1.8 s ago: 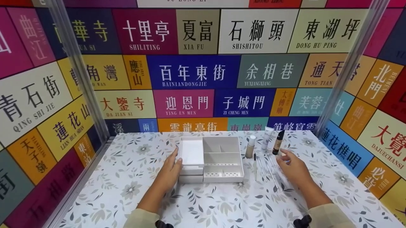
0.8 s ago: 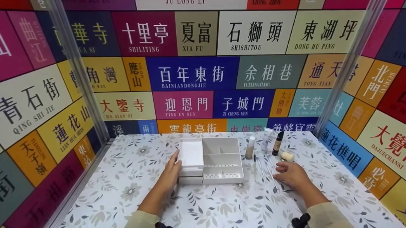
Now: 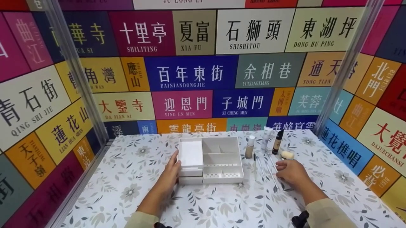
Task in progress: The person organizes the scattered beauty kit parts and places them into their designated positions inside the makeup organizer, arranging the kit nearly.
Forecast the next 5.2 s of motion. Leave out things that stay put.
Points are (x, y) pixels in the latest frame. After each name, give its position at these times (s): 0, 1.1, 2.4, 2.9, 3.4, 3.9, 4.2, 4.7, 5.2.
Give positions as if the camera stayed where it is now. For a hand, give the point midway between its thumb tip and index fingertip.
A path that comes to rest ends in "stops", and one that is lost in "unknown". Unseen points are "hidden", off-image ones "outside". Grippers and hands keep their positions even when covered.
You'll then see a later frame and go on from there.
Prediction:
white makeup brush: (275, 172) (262, 160) (216, 150) (203, 147) (190, 145) (186, 150) (185, 152) stops
right hand: (280, 167) (267, 160) (220, 149) (206, 145) (194, 145) (190, 150) (190, 150) (191, 147) (207, 146)

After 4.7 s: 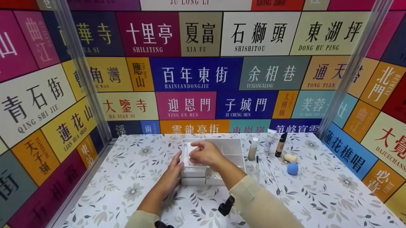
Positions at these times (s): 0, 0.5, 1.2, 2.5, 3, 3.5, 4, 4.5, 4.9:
right hand: (194, 148) (211, 147) (249, 148) (278, 160) (278, 167) (277, 170) (278, 171) (280, 168) (276, 163)

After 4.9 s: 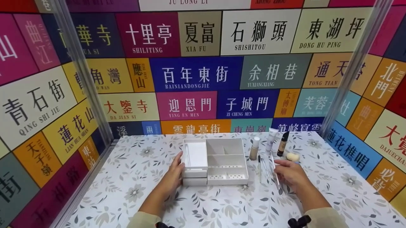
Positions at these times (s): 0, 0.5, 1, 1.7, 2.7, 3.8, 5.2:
white makeup brush: (275, 171) (271, 169) (261, 167) (236, 159) (204, 149) (194, 153) (191, 154)
right hand: (278, 162) (274, 160) (264, 158) (239, 151) (207, 141) (201, 145) (237, 149)

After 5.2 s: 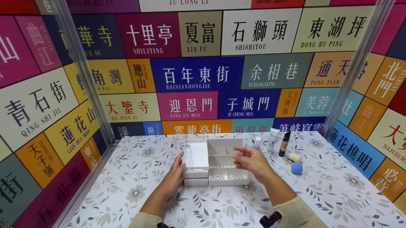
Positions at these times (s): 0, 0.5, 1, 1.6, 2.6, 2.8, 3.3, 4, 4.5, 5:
white makeup brush: (268, 171) (268, 171) (268, 171) (268, 171) (268, 171) (268, 171) (268, 170) (271, 170) (269, 165) (267, 161)
right hand: (238, 149) (260, 149) (268, 155) (273, 159) (272, 164) (272, 165) (272, 166) (275, 162) (272, 159) (270, 153)

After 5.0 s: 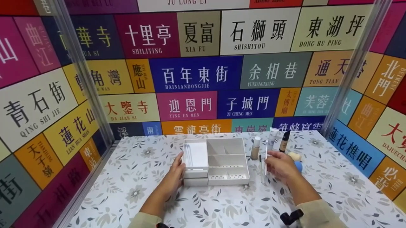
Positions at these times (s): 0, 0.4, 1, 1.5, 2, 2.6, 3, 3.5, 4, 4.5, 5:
white makeup brush: (266, 160) (262, 159) (247, 159) (226, 158) (210, 154) (206, 149) (205, 149) (194, 155) stops
right hand: (269, 152) (265, 151) (251, 152) (230, 152) (214, 148) (209, 144) (209, 144) (212, 144) (229, 148) (247, 149) (257, 150)

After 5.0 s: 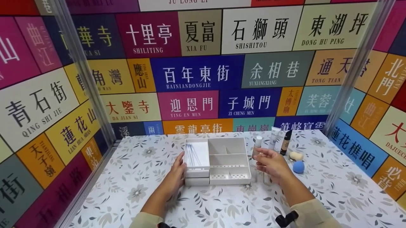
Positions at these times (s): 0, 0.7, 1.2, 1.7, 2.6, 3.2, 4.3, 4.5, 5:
thin black-tipped brush: (263, 177) (263, 177) (263, 177) (262, 169) (264, 169) (264, 168) (257, 160) (255, 160) (243, 160)
right hand: (259, 150) (266, 155) (267, 158) (265, 162) (266, 164) (269, 160) (261, 153) (259, 153) (250, 153)

